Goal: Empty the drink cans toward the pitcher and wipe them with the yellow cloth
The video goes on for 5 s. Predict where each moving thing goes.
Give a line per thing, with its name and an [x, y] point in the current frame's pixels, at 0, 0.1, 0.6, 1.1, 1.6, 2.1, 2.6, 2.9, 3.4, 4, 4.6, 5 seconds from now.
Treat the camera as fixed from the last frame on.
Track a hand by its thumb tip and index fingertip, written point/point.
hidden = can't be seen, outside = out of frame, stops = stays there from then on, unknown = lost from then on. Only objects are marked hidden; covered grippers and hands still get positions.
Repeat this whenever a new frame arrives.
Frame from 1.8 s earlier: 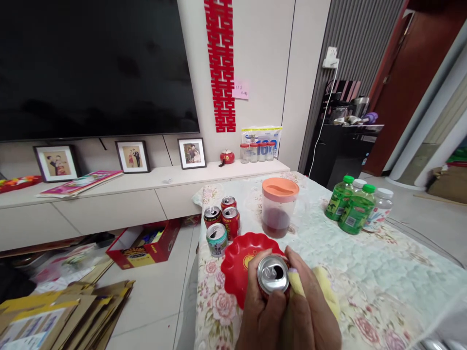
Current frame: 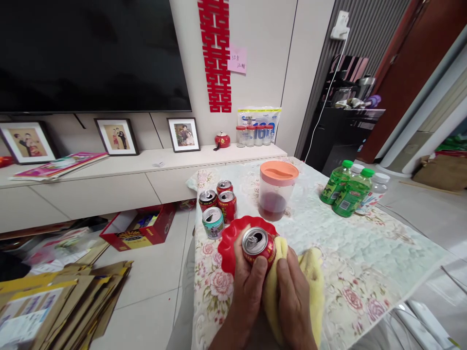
red drink can with yellow characters: [259, 250] [259, 249] [259, 251] [246, 240] [250, 213] [249, 213] [252, 222] [252, 222] [250, 224] [250, 228] stops
yellow cloth: [292, 287] [295, 288] [291, 290] [304, 285] [285, 259] [292, 259] [282, 261] [282, 260] [278, 258] stops
left hand: [259, 251]/[242, 229] [261, 253]/[243, 229] [261, 254]/[245, 228] [247, 238]/[236, 224] [250, 211]/[238, 197] [251, 214]/[241, 204] [252, 222]/[237, 206] [251, 222]/[236, 207] [249, 223]/[237, 209] [244, 225]/[236, 210] stops
right hand: [280, 255]/[272, 243] [278, 265]/[278, 242] [277, 234]/[262, 238] [256, 254]/[264, 224] [266, 202]/[257, 197] [258, 219]/[257, 201] [269, 208]/[257, 207] [268, 213]/[264, 207] [268, 216]/[263, 210] [268, 221]/[264, 215] stops

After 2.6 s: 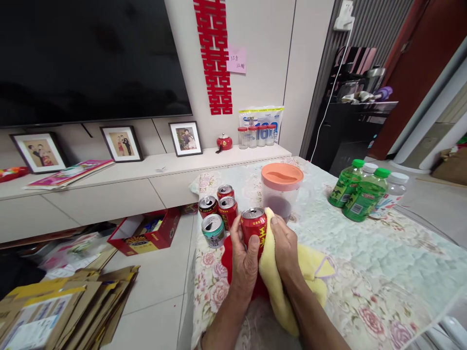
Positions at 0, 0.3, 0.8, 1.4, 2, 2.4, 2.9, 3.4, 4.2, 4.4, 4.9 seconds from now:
left hand: [253, 233]/[238, 214] [253, 233]/[237, 214] [250, 234]/[238, 216] [244, 237]/[238, 218] [243, 238]/[238, 218] [243, 237]/[237, 218] [243, 236]/[240, 218] [244, 235]/[239, 218] [264, 236]/[245, 218] [258, 235]/[248, 218] [256, 232]/[241, 217]
right hand: [272, 216]/[259, 214] [271, 222]/[266, 215] [271, 226]/[265, 220] [271, 232]/[266, 226] [271, 232]/[266, 226] [271, 232]/[266, 227] [271, 231]/[266, 226] [271, 229]/[266, 225] [269, 225]/[264, 221] [273, 219]/[271, 219] [265, 233]/[261, 228]

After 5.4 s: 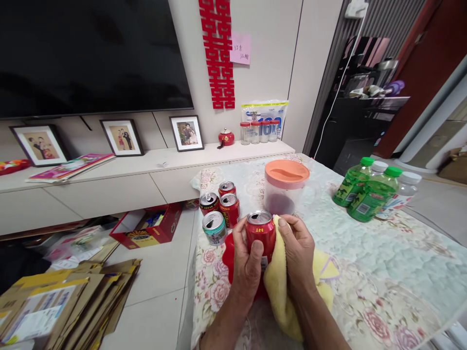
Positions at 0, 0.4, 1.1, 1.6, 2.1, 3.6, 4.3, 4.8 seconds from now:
red drink can with yellow characters: [260, 238] [249, 229] [252, 229] [262, 236] [264, 237] [244, 229] [260, 235] [247, 228]
left hand: [257, 237]/[246, 217] [243, 228]/[246, 223] [247, 230]/[237, 216] [268, 238]/[250, 217] [263, 236]/[253, 219] [241, 229]/[238, 218] [259, 231]/[253, 216] [239, 226]/[242, 220]
right hand: [279, 218]/[275, 223] [256, 239]/[256, 236] [263, 231]/[263, 231] [282, 220]/[280, 223] [281, 220]/[280, 223] [255, 238]/[256, 241] [274, 224]/[275, 228] [254, 237]/[254, 240]

